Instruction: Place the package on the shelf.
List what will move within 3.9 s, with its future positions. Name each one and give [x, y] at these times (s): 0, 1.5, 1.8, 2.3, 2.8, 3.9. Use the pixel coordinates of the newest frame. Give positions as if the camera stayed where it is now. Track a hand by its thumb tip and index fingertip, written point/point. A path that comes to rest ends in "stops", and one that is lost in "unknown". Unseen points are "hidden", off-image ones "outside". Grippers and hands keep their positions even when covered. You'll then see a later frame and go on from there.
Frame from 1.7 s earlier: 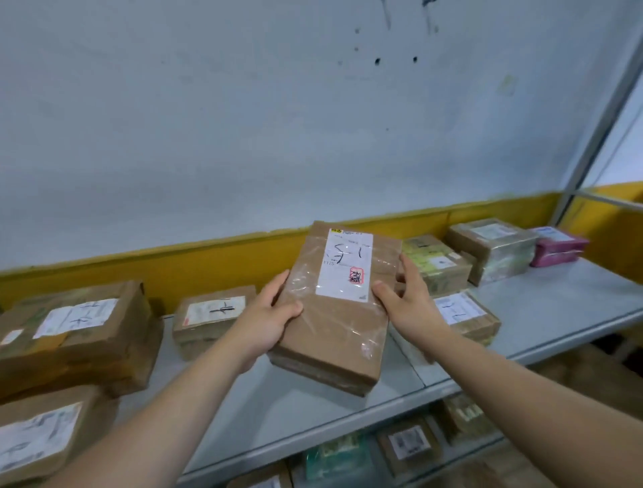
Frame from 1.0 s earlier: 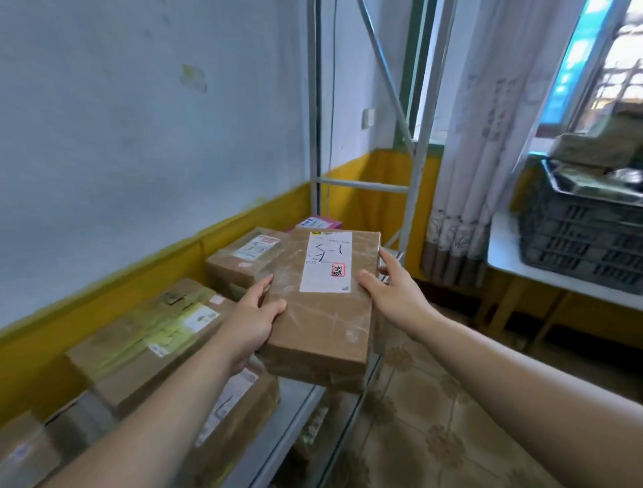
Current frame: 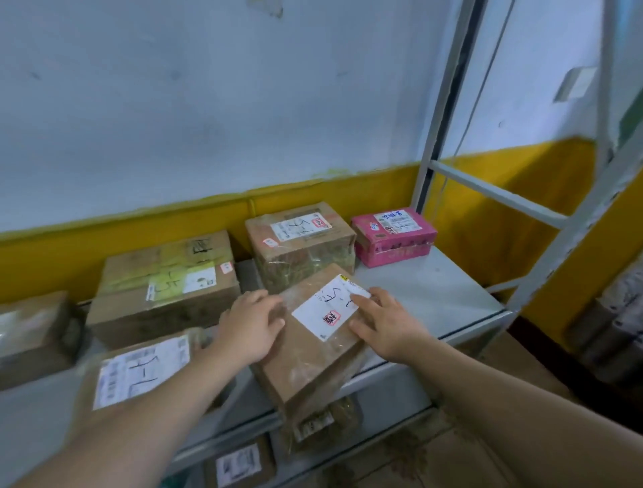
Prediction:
large taped cardboard box: [313, 337] [312, 312] [311, 320] [225, 406] hidden hidden
left hand: [284, 314]/[283, 290] [299, 321]/[283, 294] [272, 325]/[256, 289] outside unknown
right hand: [351, 318]/[353, 292] [320, 299]/[327, 272] [302, 288]/[316, 258] outside unknown

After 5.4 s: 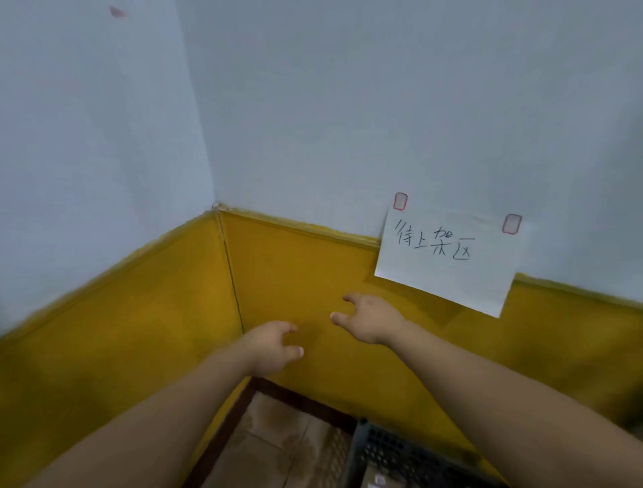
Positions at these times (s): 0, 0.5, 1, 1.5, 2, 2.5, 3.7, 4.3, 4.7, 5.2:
flat cardboard box marked 1-5: [382, 479] [382, 479] [382, 479] outside outside outside outside [439, 483] [558, 452] hidden
flat cardboard box marked 1-4: hidden hidden hidden hidden outside outside outside [394, 456] [463, 418] hidden
left hand: [306, 345]/[296, 322] [354, 414]/[348, 395] outside/[376, 484] outside outside outside [376, 482]/[376, 471] [384, 425]/[385, 412] [447, 373]/[445, 345] unknown
right hand: [329, 311]/[343, 292] [382, 405]/[393, 390] [393, 472]/[400, 461] outside/[406, 481] outside/[428, 479] outside/[429, 486] [426, 485]/[426, 475] [472, 451]/[476, 439] outside unknown

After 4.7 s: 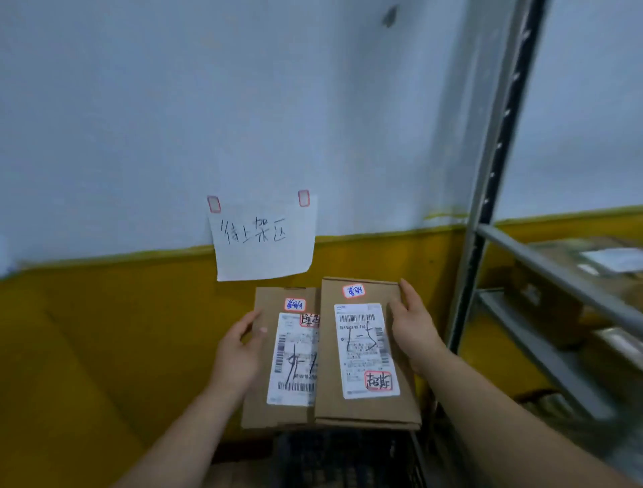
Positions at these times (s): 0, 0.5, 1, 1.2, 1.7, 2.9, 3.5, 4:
flat cardboard box marked 1-4: [286, 358] hidden hidden hidden hidden outside outside outside

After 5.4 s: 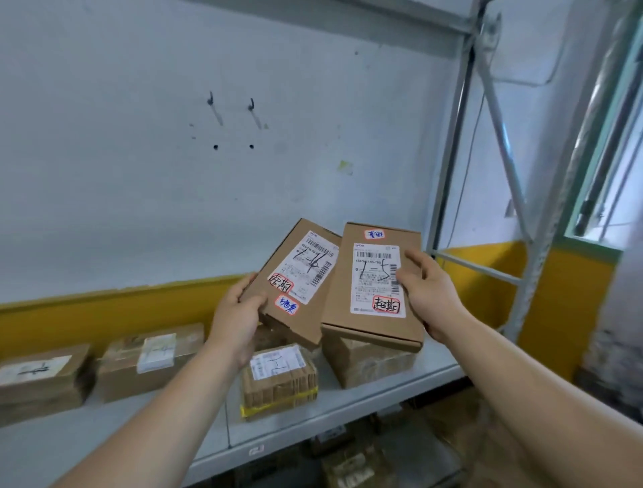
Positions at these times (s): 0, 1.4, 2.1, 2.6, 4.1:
flat cardboard box marked 1-5: [375, 285] [429, 318] [436, 330] [440, 329] hidden
flat cardboard box marked 1-4: [298, 281] [379, 307] [384, 306] [383, 305] [81, 417]
left hand: [264, 294]/[259, 273] [395, 320]/[374, 300] [391, 322]/[373, 300] [390, 323]/[372, 301] outside
right hand: [397, 271]/[404, 248] [444, 310]/[443, 304] [444, 338]/[439, 324] [426, 343]/[426, 327] [116, 421]/[118, 388]

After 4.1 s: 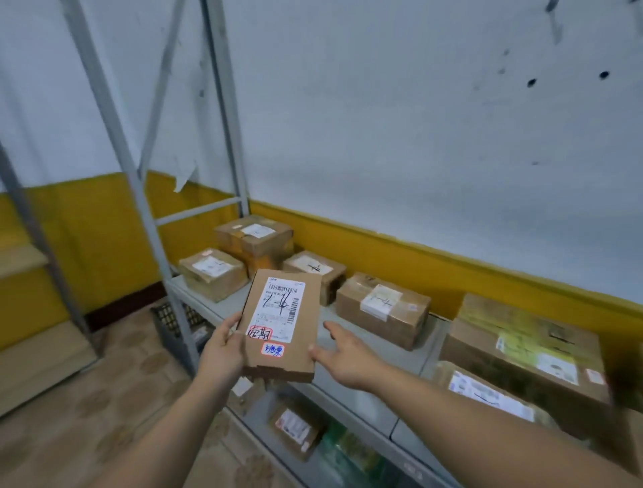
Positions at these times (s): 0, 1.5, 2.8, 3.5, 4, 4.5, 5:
flat cardboard box marked 1-4: [279, 322] [276, 315] [268, 306] stops
left hand: [241, 327]/[240, 312] [249, 322]/[280, 308] [221, 289]/[240, 271] [14, 291]/[31, 274] [36, 282]/[49, 270] [81, 264]/[92, 259] [121, 256]/[128, 255]
right hand: [306, 341]/[325, 315] [289, 331]/[315, 324] [273, 303]/[294, 298] [68, 280]/[99, 270] [82, 268]/[104, 261] [124, 254]/[142, 253] [150, 255]/[163, 257]

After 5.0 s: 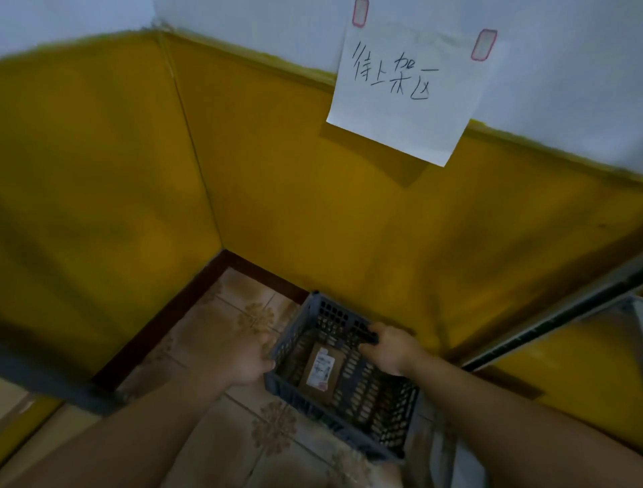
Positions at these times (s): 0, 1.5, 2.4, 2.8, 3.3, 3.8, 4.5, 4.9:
flat cardboard box marked 1-4: [321, 370] [316, 374] [324, 349] [342, 317] [437, 347] hidden hidden hidden
left hand: [276, 354]/[271, 329] [298, 355]/[283, 332] [300, 351]/[284, 333] [327, 314]/[318, 302] [378, 361]/[361, 301] unknown
right hand: [357, 340]/[369, 326] [321, 378]/[324, 363] [329, 339]/[340, 316] [356, 308]/[372, 281] [484, 333]/[542, 271] unknown

